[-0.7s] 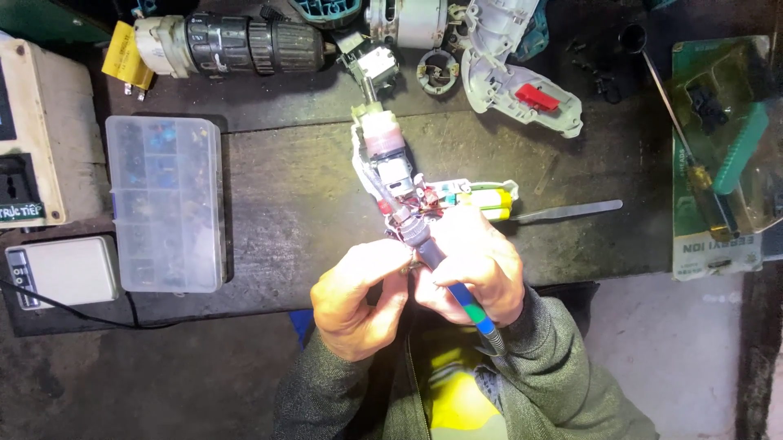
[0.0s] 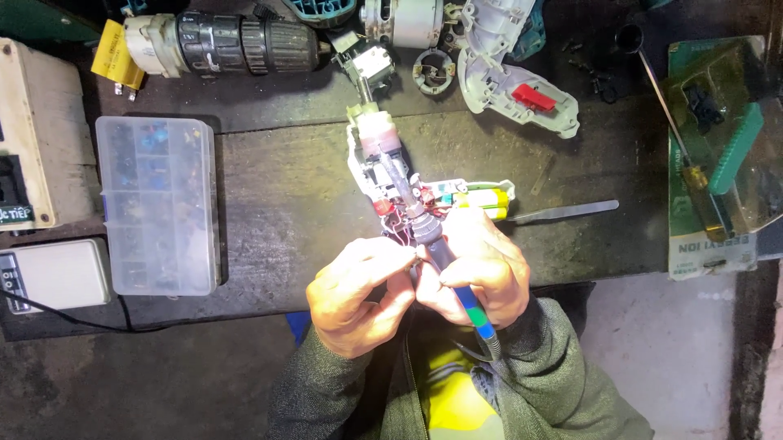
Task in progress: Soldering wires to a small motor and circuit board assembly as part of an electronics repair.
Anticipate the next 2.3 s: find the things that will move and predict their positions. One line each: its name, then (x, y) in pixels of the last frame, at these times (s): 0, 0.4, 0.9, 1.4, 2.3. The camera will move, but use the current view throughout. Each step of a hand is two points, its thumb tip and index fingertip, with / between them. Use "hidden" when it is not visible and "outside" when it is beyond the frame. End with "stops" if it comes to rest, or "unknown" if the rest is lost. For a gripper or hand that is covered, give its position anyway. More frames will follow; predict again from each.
soldering iron with blue and green handle: (440, 255) (437, 256) (437, 255) (434, 255) (546, 282)
small wired circuit board: (414, 263) (409, 263) (413, 263) (410, 263) (392, 269)
left hand: (411, 266)/(418, 254) (406, 264)/(412, 254) (406, 261)/(413, 256) (405, 263)/(412, 257) (387, 281)/(376, 251)
right hand: (421, 261)/(436, 269) (417, 258)/(436, 268) (415, 260)/(437, 269) (426, 268)/(431, 270) (542, 314)/(569, 309)

